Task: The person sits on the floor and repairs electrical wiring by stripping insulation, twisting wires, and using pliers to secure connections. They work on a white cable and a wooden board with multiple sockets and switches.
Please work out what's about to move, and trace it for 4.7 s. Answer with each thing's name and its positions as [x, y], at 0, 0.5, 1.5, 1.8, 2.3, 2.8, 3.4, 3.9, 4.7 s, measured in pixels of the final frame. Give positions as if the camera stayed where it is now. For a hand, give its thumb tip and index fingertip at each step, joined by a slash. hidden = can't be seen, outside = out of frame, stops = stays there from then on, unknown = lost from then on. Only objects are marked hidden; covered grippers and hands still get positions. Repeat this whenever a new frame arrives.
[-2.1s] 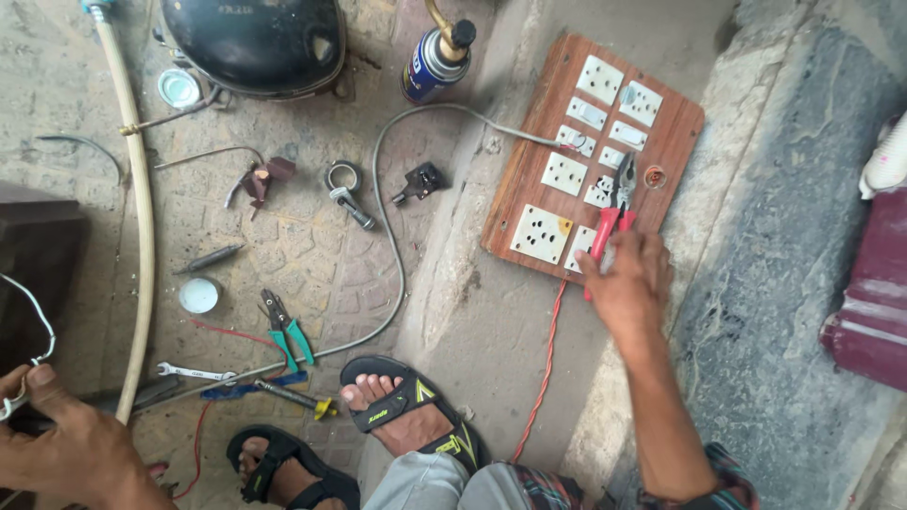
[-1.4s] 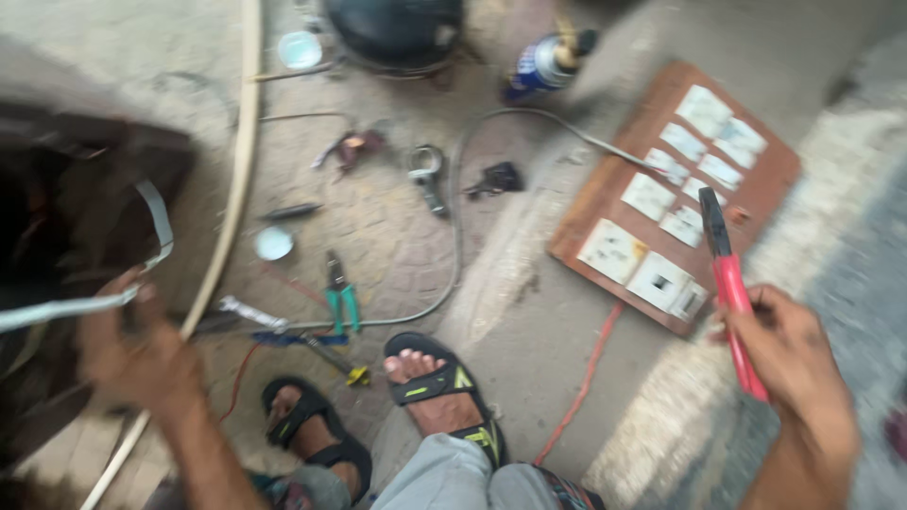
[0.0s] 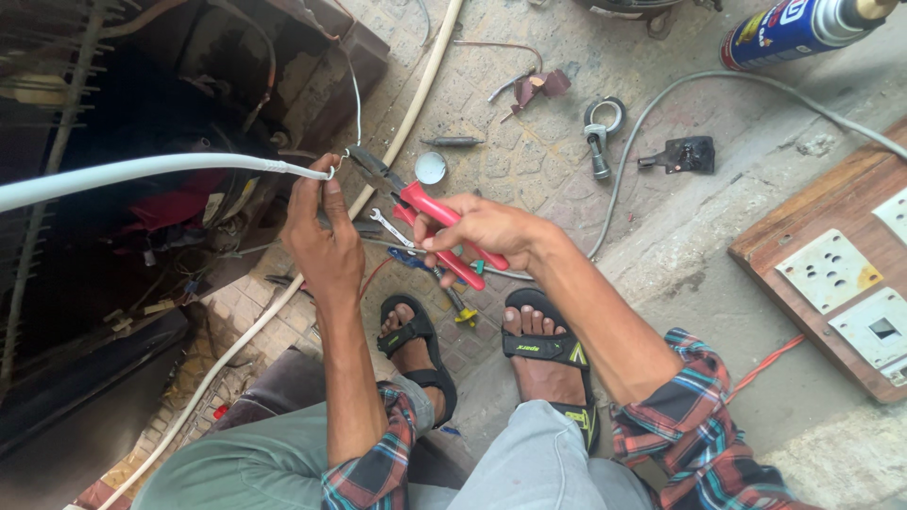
red-handled pliers: [419, 207] [414, 211] [428, 160] [427, 156] [425, 149] [419, 153] [509, 228] [626, 267] hidden
white cable with thin wire end: [177, 162] [164, 168] [158, 164] [165, 177] [167, 145] [179, 143] [153, 155] [116, 145] [32, 174]
left hand: [332, 179]/[331, 157] [352, 170]/[335, 165] [354, 169]/[343, 162] [352, 173]/[328, 156] [347, 168]/[330, 168] [348, 166]/[329, 166] [339, 181]/[303, 179] [361, 119]/[365, 110] [404, 91]/[416, 105]
right hand: [423, 245]/[420, 242] [420, 244]/[413, 242] [459, 190]/[467, 172] [463, 178]/[471, 168] [457, 174]/[458, 153] [448, 174]/[444, 160] [509, 242]/[511, 246] [613, 277]/[604, 266] [470, 183]/[467, 165]

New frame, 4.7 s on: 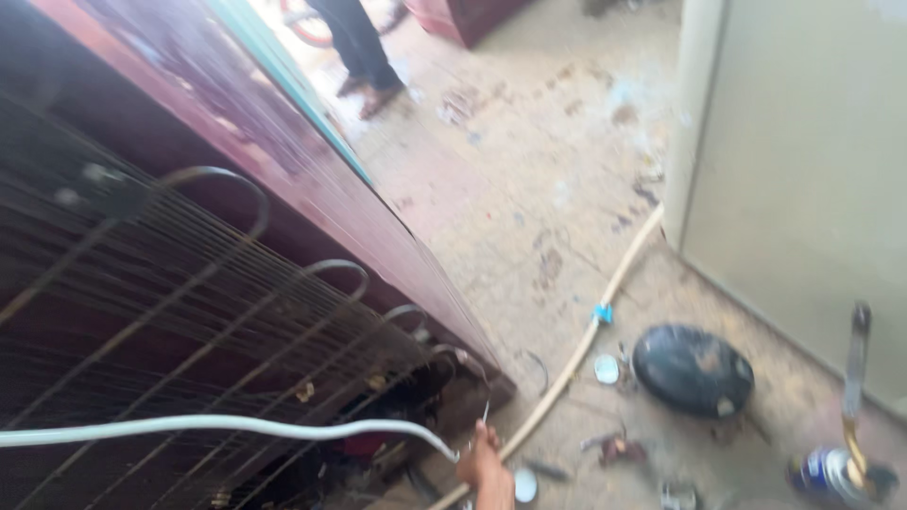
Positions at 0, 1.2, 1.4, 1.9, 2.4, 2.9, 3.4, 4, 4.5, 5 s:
white cable with thin wire end: [241, 424] [321, 355] [392, 405] [418, 426] stops
grey power cord: [651, 508] [651, 508] [651, 508] [651, 508] [651, 508] [650, 497] [633, 481] [619, 473] [622, 479] [625, 467]
left hand: [478, 421]/[484, 432] [485, 386]/[487, 405] [471, 420]/[489, 444] [575, 462]/[562, 445] outside outside outside outside outside outside
right hand: [517, 505]/[515, 489] outside outside outside outside outside outside outside outside outside

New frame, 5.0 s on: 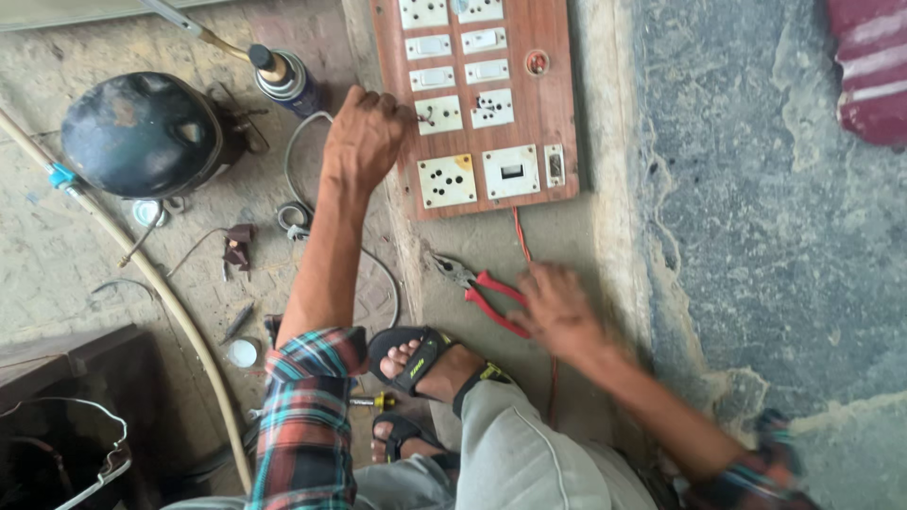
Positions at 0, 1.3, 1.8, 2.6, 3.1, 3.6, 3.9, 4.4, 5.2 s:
red-handled pliers: [480, 289] [479, 122] [463, 105] [447, 99] [455, 99] [501, 77] [487, 116] [455, 126] [474, 131]
grey power cord: [292, 187] [227, 222] [239, 220] [243, 220] [237, 228] [248, 221] stops
left hand: [394, 129]/[394, 133] [397, 113]/[391, 134] [401, 115]/[390, 135] [400, 111]/[391, 132] [399, 113]/[389, 134] [403, 111]/[391, 131] stops
right hand: [517, 316]/[528, 275] [557, 144]/[489, 118] [519, 96]/[503, 56] [534, 58]/[497, 52] [521, 75]/[497, 53] [568, 77]/[563, 42] [556, 115]/[553, 90] [526, 131]/[534, 124] [544, 158]/[534, 125]

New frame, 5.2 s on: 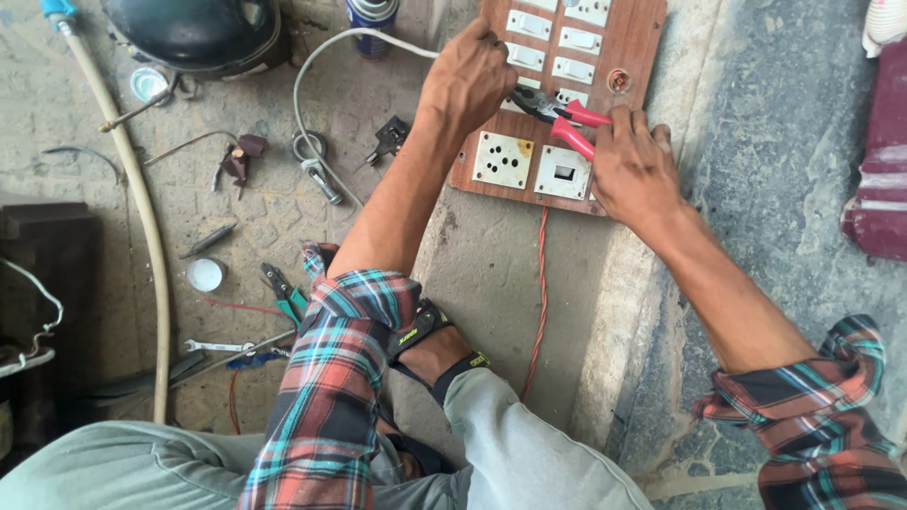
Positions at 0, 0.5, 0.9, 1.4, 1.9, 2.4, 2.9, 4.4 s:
red-handled pliers: [568, 120] [567, 123] [557, 121] [552, 128] [538, 124] [507, 124] [516, 145] [459, 138]
grey power cord: [303, 133] [300, 134] [301, 131] [303, 133] [316, 137] [333, 148] [313, 155] [329, 161]
left hand: [500, 75]/[479, 89] [489, 81]/[469, 94] [486, 82]/[465, 92] [489, 80]/[473, 88] [467, 74]/[462, 90] [463, 77]/[466, 57] [445, 80]/[451, 78] [453, 101]/[442, 81]
right hand: [610, 171]/[612, 137] [592, 188]/[605, 144] [584, 187]/[598, 149] [585, 185]/[595, 153] [574, 183]/[583, 158] [564, 163]/[579, 129] [560, 173]/[568, 147] [495, 143]/[518, 115]

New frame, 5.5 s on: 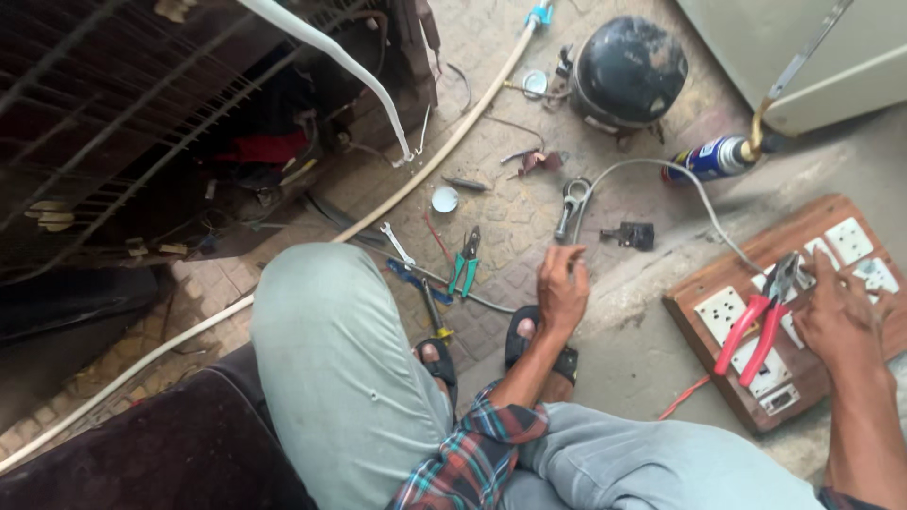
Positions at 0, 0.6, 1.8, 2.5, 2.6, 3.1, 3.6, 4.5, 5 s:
left hand: [577, 261]/[579, 246] [328, 158]/[355, 147] [330, 137]/[345, 141] [342, 131]/[351, 121] [345, 134]/[355, 122] [319, 138]/[334, 134] [320, 137]/[341, 131] [325, 135]/[346, 140] [318, 139]/[339, 145]
right hand: [802, 302]/[821, 255] [792, 297]/[802, 253] [706, 238]/[745, 145] [499, 257]/[507, 189] [503, 250]/[521, 189] [479, 283]/[494, 205] [475, 295]/[488, 209] [481, 303]/[492, 216] [477, 303]/[494, 217]

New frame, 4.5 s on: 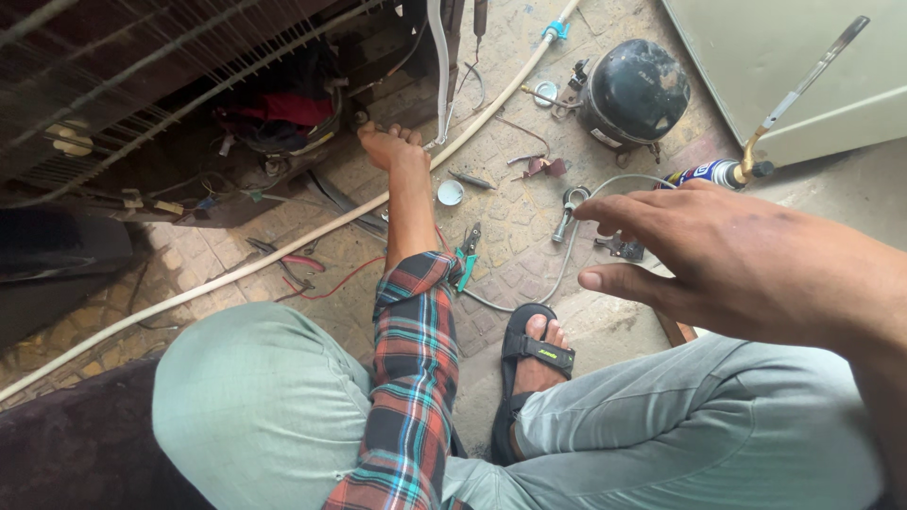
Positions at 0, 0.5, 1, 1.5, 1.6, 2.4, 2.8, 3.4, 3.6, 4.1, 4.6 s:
green-handled wire stripper: [466, 258] [466, 258] [466, 258] [466, 258] [466, 258] [489, 245] [563, 257] [592, 179] [590, 127] [554, 95] [531, 65]
left hand: [365, 125]/[384, 132] [358, 127]/[378, 136] [355, 128]/[374, 136] [349, 133]/[369, 133] [347, 135]/[368, 133] [487, 269]/[471, 249] [557, 248]/[542, 235] [519, 195]/[522, 190] [415, 173]/[424, 173] [409, 141]/[408, 139] [404, 138]/[403, 138]
right hand: [593, 285]/[590, 207] [591, 284]/[591, 208] [586, 282]/[587, 208] [597, 288]/[595, 213] [599, 288]/[599, 213] [740, 240]/[741, 146] [636, 268]/[650, 218] [565, 188]/[591, 203] [571, 148]/[591, 159] [562, 120]/[565, 125] [545, 89]/[557, 84]

